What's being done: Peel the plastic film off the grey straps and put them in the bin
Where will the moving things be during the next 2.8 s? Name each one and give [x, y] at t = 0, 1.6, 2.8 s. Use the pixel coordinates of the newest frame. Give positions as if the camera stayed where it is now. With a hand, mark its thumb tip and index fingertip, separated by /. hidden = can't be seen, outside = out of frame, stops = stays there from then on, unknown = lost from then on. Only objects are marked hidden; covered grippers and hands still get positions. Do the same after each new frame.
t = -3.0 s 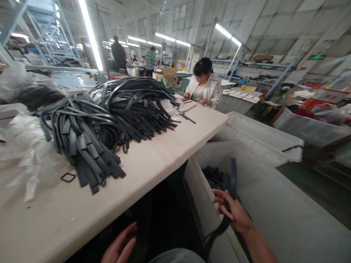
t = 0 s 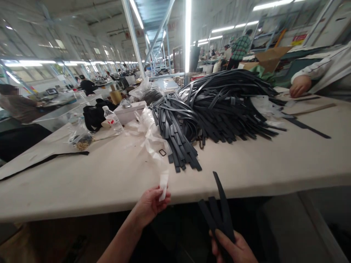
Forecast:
bunch of grey straps: [216, 226] [252, 200] [161, 222]
grey strap: [225, 208] [266, 182] [155, 208]
clear plastic film sleeve: [163, 179] hidden [109, 187]
right hand: [215, 228]/[209, 238] [242, 185]/[233, 190] [162, 224]/[165, 237]

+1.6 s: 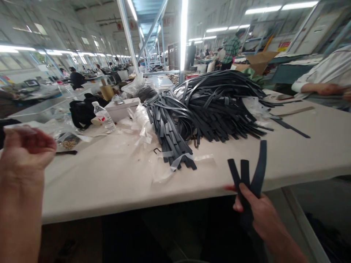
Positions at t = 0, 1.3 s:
bunch of grey straps: [245, 197] [157, 222]
grey strap: [258, 179] [150, 209]
right hand: [236, 183]/[227, 187] [158, 225]/[161, 238]

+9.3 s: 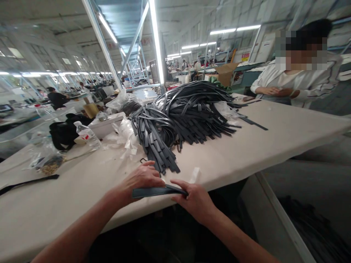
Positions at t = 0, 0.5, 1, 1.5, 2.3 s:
bunch of grey straps: [167, 191] [171, 191] [176, 182] [178, 186] [188, 189]
clear plastic film sleeve: [184, 183] [166, 176] [170, 188] [172, 195] [172, 193]
left hand: [159, 186]/[162, 189] [147, 155]/[149, 150] [173, 213]/[177, 216] [180, 214]/[181, 219] [180, 211]/[182, 219]
right hand: [176, 196]/[173, 183] [168, 201]/[171, 209] [169, 191]/[170, 198] [171, 194]/[175, 202] [184, 188]/[180, 197]

